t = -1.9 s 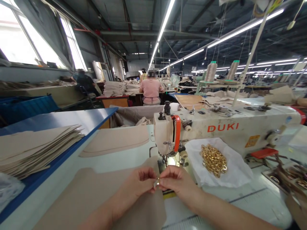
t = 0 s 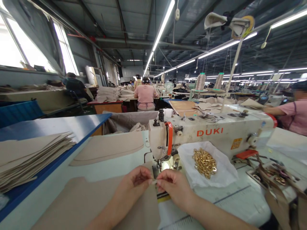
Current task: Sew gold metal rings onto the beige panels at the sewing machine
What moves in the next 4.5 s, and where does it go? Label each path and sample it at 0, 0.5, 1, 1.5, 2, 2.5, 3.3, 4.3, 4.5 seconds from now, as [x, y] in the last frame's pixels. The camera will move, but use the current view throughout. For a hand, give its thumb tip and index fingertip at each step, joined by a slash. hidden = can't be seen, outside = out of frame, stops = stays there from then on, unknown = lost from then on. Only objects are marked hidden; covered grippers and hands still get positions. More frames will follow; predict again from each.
beige fabric panel: [96, 204] [94, 222] [96, 227] [98, 227] [101, 218] [102, 209] [104, 210] [111, 204] [117, 199]
gold metal ring: [155, 182] [149, 179] [152, 180] hidden hidden hidden hidden hidden hidden
left hand: [151, 179]/[150, 179] [142, 187]/[144, 179] [148, 185]/[152, 188] [149, 182]/[152, 189] [149, 183]/[151, 189] [151, 181]/[153, 187] [154, 180]/[155, 187] [159, 178]/[162, 181] [161, 173]/[164, 177]
right hand: [155, 183]/[157, 184] [148, 180]/[153, 182] [152, 183]/[154, 183] [157, 179]/[156, 183] [160, 206]/[158, 203] [154, 206]/[156, 207] [154, 206]/[155, 206] [161, 192]/[161, 191] [163, 186]/[163, 185]

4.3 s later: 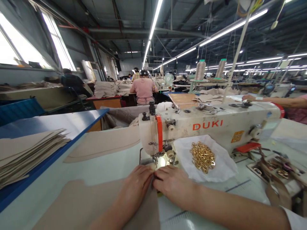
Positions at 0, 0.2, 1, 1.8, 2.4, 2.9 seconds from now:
beige fabric panel: [98, 204] [107, 199] [110, 193] [106, 196] [109, 190] [107, 192]
left hand: [153, 174]/[157, 177] [155, 169]/[158, 173] [154, 165]/[158, 168] [152, 171]/[158, 166] stops
right hand: [156, 188]/[156, 187] [159, 182]/[159, 180] [158, 178]/[157, 176] [159, 186]/[158, 187] [158, 182]/[157, 185] [158, 181]/[156, 184]

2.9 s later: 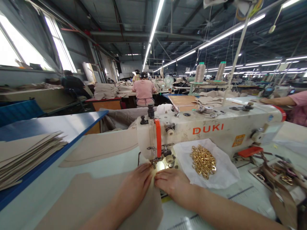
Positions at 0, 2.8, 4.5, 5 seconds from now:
beige fabric panel: [103, 199] [97, 149] stops
beige fabric panel: [22, 147] outside outside outside
left hand: [151, 174]/[156, 169] [20, 154]/[13, 154] outside outside
right hand: [158, 187]/[155, 190] [145, 201]/[136, 194] [140, 229]/outside outside

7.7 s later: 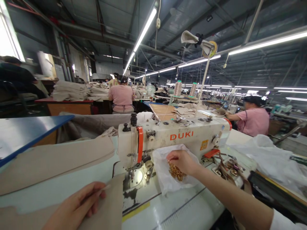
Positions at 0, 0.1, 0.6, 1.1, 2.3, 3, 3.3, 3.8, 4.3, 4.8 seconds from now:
beige fabric panel: [62, 216] [62, 216] [62, 216] [62, 216] [62, 216] [62, 216] [62, 216] [62, 216] [62, 216] outside
gold metal ring: [168, 161] [168, 164] [128, 197] [119, 197] hidden [113, 211] [117, 206] [116, 206] [118, 204] [112, 201]
small beige fabric tab: [105, 187] [107, 188] [116, 202] [115, 200] [112, 205] [111, 213] [114, 206] [114, 207] [115, 207] [118, 198]
left hand: [102, 192]/[104, 194] [102, 193]/[106, 194] [110, 206]/[113, 212] [111, 205]/[112, 212] [117, 203]/[115, 203] [108, 219]/[106, 219] [110, 214]/[104, 216] [112, 208]/[109, 209] [110, 207]/[111, 209] [98, 214]/[104, 211]
right hand: [169, 161]/[165, 163] [167, 165]/[164, 166] [126, 199]/[130, 195] [117, 201]/[117, 192] unknown

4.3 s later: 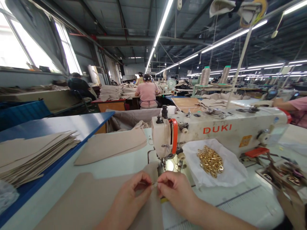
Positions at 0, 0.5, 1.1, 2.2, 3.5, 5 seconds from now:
beige fabric panel: [101, 202] [100, 220] [100, 225] [104, 210] [106, 208] [124, 189]
gold metal ring: [156, 185] [151, 181] hidden hidden hidden hidden
small beige fabric tab: [154, 186] [155, 179] hidden hidden hidden hidden
left hand: [151, 186]/[151, 187] [142, 188]/[145, 187] [152, 182]/[155, 188] [152, 181]/[155, 188] [155, 182]/[159, 183] [164, 166]/[167, 169]
right hand: [159, 187]/[157, 190] [160, 181]/[159, 182] [157, 182]/[158, 182] [158, 206]/[161, 202] [158, 198]/[157, 194] [166, 180]/[167, 179]

